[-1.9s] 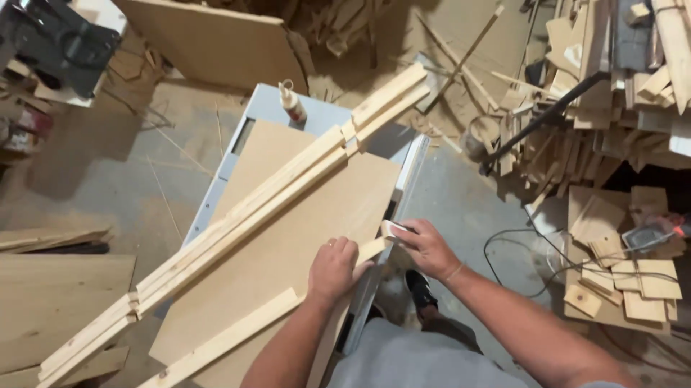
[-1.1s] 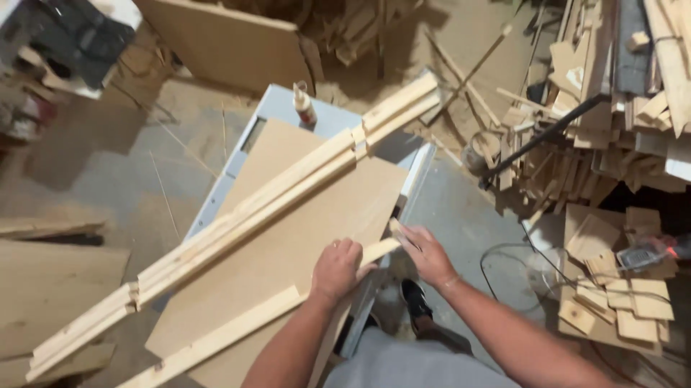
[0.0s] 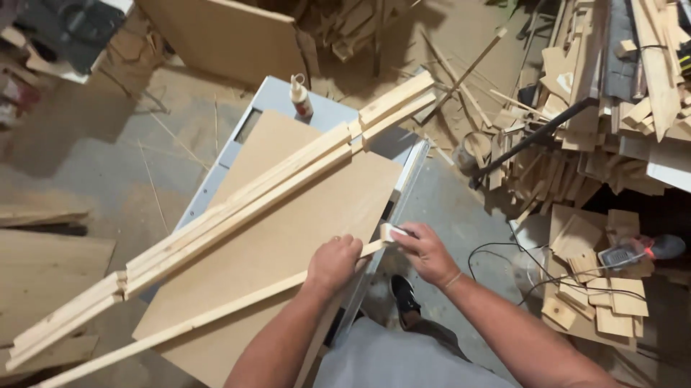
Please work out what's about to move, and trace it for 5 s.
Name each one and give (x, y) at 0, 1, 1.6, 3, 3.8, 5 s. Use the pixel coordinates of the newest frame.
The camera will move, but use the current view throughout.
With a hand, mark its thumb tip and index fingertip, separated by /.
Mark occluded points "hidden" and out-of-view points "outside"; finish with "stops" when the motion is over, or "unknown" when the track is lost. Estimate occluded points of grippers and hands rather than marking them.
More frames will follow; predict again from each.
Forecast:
notched pine slat: (205, 319) (203, 319) (145, 350) (273, 272) (283, 238) (273, 237)
bundle of notched pine slats: (246, 203) (246, 203) (246, 203) (246, 203) (246, 203) (264, 229)
white sanding block with sandpaper: (394, 233) (409, 232) (387, 232) (405, 171) (370, 211) (342, 223)
left hand: (366, 262)/(353, 254) (372, 254)/(350, 252) (511, 346)/(526, 314) (296, 271)/(286, 256) (288, 238)/(287, 233) (299, 221)/(266, 205)
right hand: (398, 248)/(390, 235) (407, 239)/(406, 224) (374, 244)/(356, 230) (401, 183)/(392, 166) (368, 216)/(353, 207) (320, 217)/(308, 202)

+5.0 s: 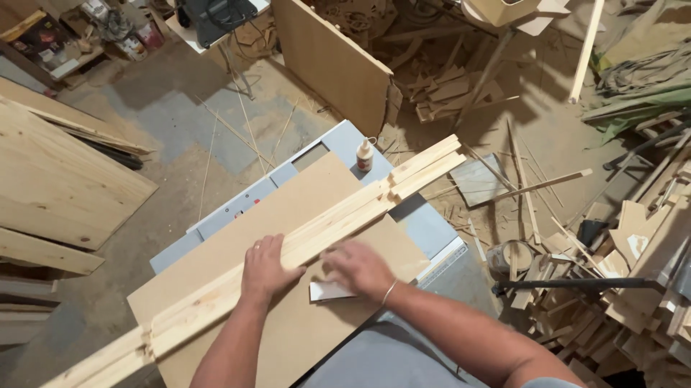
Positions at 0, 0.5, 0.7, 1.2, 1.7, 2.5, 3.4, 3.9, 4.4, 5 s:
notched pine slat: (275, 274) (275, 287) (277, 285) (277, 286) (267, 290) (269, 289) (293, 282) (308, 277) (299, 286) (279, 296)
bundle of notched pine slats: (272, 259) (269, 272) (271, 271) (269, 274) (258, 277) (262, 274) (284, 267) (298, 263) (294, 268) (277, 275)
white sanding block with sandpaper: (343, 289) (347, 290) (347, 290) (347, 290) (347, 290) (347, 289) (687, 317) hidden hidden hidden
left hand: (304, 270)/(283, 240) (296, 285)/(273, 248) (297, 285)/(274, 247) (296, 286)/(274, 254) (301, 290)/(271, 253) (301, 290)/(272, 251) unknown
right hand: (324, 278)/(320, 258) (478, 158)/(490, 159) (456, 172)/(452, 147) (446, 166)/(443, 163) (385, 220)/(394, 190) (349, 295)/(342, 284) (679, 326)/outside (646, 259)/(654, 252) (453, 257)/(449, 242) (320, 285)/(317, 243)

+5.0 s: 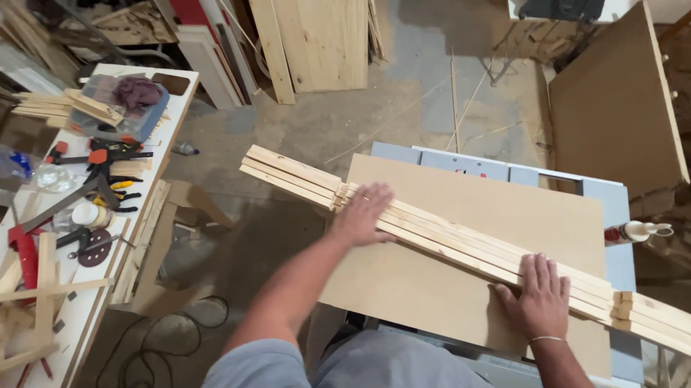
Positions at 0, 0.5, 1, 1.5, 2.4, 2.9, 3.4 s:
notched pine slat: (464, 260) (456, 254) (456, 253) (446, 247) (456, 253) (472, 256) (445, 305)
bundle of notched pine slats: (469, 242) (461, 238) (461, 237) (452, 233) (463, 238) (477, 241) (450, 288)
left hand: (396, 238)/(392, 192) (316, 208)/(321, 168) (330, 217)/(333, 166) (340, 215)/(342, 168) (425, 253)/(431, 206) (471, 267)/(481, 226) (440, 315)/(448, 276)
right hand: (498, 286)/(528, 256) (483, 276)/(523, 248) (439, 267)/(475, 230) (521, 282)/(565, 264) (548, 283)/(589, 274) (502, 324)/(511, 304) (496, 364)/(499, 344)

